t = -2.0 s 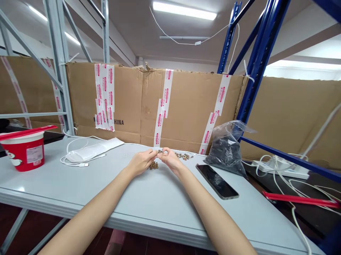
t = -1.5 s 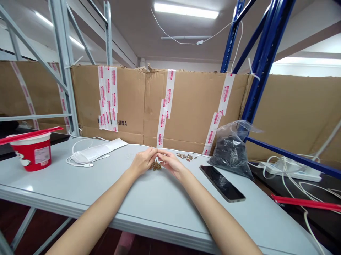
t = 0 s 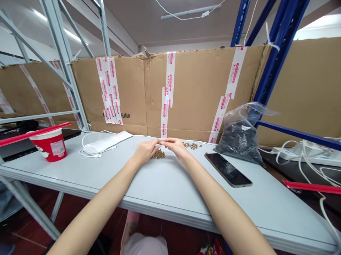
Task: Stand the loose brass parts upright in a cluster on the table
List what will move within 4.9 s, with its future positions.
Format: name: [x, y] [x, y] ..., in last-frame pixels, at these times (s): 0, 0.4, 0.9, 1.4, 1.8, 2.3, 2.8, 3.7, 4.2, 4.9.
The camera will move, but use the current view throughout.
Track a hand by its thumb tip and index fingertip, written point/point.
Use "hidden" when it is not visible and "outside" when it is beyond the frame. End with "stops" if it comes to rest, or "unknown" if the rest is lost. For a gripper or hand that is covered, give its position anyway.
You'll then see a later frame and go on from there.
small brass part: [160, 142] [160, 143] [164, 146] [173, 147] [171, 148] [167, 149] [165, 154] hidden hidden hidden
left hand: [160, 146]/[159, 145] [158, 145]/[158, 145] [147, 135]/[148, 137] [128, 139]/[127, 140] [129, 146]/[128, 146] [130, 145]/[130, 146] [128, 145]/[129, 145] [126, 142]/[128, 141] [127, 143]/[129, 143] [124, 146]/[129, 143]
right hand: [161, 143]/[161, 143] [161, 143]/[160, 142] [166, 149]/[165, 148] [171, 147]/[174, 145] [170, 149]/[172, 146] [166, 150]/[168, 148] [165, 152]/[167, 152] [182, 148]/[177, 147] [186, 150]/[183, 147] [181, 149]/[178, 146]

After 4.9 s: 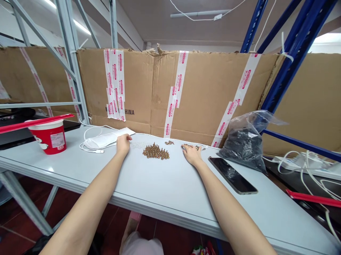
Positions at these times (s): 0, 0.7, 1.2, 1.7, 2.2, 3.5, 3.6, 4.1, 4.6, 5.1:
small brass part: hidden hidden [176, 148] [175, 150] [175, 145] [159, 141] stops
left hand: [126, 142]/[131, 140] [128, 141]/[131, 141] [127, 140]/[131, 140] [129, 140]/[132, 140] [133, 139]/[135, 139] [157, 143]/[157, 141] [157, 143]/[158, 141] [155, 142]/[155, 143] stops
right hand: [184, 150]/[181, 146] [183, 149]/[179, 142] [179, 148]/[176, 148] [177, 151]/[175, 151] [177, 149]/[173, 145] [159, 141]/[159, 141] [158, 141]/[158, 142] stops

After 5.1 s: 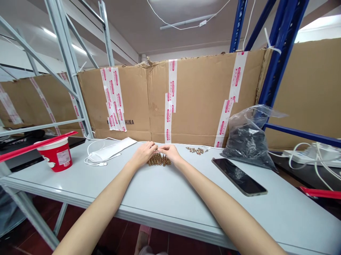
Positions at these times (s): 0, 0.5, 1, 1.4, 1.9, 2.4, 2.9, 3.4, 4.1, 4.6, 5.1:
small brass part: [158, 148] [157, 147] [156, 147] [159, 146] [167, 145] [168, 150] [169, 155] [168, 157] hidden hidden hidden
left hand: [156, 151]/[156, 151] [155, 150]/[154, 152] [154, 148]/[155, 151] [158, 149]/[159, 150] [148, 144]/[150, 145] [134, 148]/[133, 149] [132, 151]/[131, 152] [132, 152]/[132, 152] [132, 151]/[133, 150] [129, 151]/[134, 148] [132, 150]/[136, 147]
right hand: [157, 149]/[156, 151] [158, 149]/[157, 150] [159, 150]/[158, 149] [159, 149]/[159, 149] [169, 148]/[167, 146] [170, 151]/[170, 150] [169, 156]/[168, 156] [169, 157]/[168, 157] [179, 152]/[174, 151] [193, 149]/[193, 150] [190, 150]/[188, 152]

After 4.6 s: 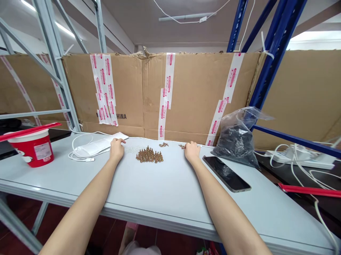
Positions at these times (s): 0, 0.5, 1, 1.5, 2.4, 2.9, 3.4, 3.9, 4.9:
small brass part: hidden hidden [160, 142] [151, 142] [152, 142] [153, 143] [151, 145] [151, 145] [159, 139]
left hand: [120, 146]/[125, 143] [123, 145]/[127, 142] [145, 142]/[147, 139] [150, 144]/[151, 143] [150, 145]/[152, 144] [150, 147]/[150, 146] [148, 147]/[147, 149] [149, 148]/[146, 149] [139, 137]/[139, 138]
right hand: [185, 147]/[185, 147] [183, 148]/[181, 149] [160, 140]/[159, 141] [151, 142]/[151, 142] [152, 145]/[153, 141] [152, 146]/[153, 142] [151, 147]/[152, 144] [150, 148]/[153, 145] [159, 140]/[160, 138]

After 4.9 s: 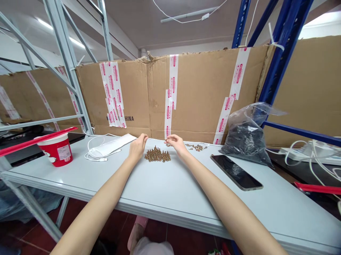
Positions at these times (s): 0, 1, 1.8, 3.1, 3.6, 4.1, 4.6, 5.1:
small brass part: [167, 140] [172, 147] [168, 152] hidden hidden hidden hidden hidden
small brass part: hidden hidden hidden [187, 145] [163, 142] [160, 144] stops
left hand: [147, 138]/[147, 139] [131, 147]/[131, 148] [133, 145]/[132, 143] [136, 141]/[137, 140] [160, 147]/[162, 144] [159, 147]/[159, 146] [159, 147]/[158, 148] [159, 148]/[157, 149]
right hand: [167, 140]/[167, 139] [172, 148]/[171, 148] [169, 151]/[169, 151] [187, 145]/[187, 145] [160, 146]/[162, 142] [162, 146]/[162, 143] [161, 147]/[166, 143] [161, 147]/[166, 144]

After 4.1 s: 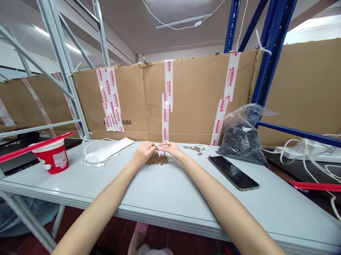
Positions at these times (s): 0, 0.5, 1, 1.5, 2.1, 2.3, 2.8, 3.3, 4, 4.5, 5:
small brass part: [157, 147] [157, 149] [157, 149] [158, 149] [158, 148] [158, 148] [158, 149] [156, 148] [164, 146] [168, 146] [169, 150]
left hand: [156, 150]/[156, 149] [156, 150]/[155, 151] [157, 151]/[154, 152] [157, 151]/[155, 151] [155, 151]/[156, 151] [155, 150]/[155, 152] [157, 153]/[156, 152] [155, 147]/[154, 151] [130, 145]/[131, 146] [128, 150]/[129, 150] [132, 151]/[130, 152]
right hand: [158, 149]/[159, 146] [157, 150]/[162, 146] [158, 150]/[163, 147] [158, 149]/[164, 146] [159, 149]/[164, 145] [158, 150]/[163, 145] [160, 150]/[165, 147] [158, 149]/[164, 144] [164, 147]/[165, 146] [167, 146]/[170, 146] [169, 150]/[168, 152]

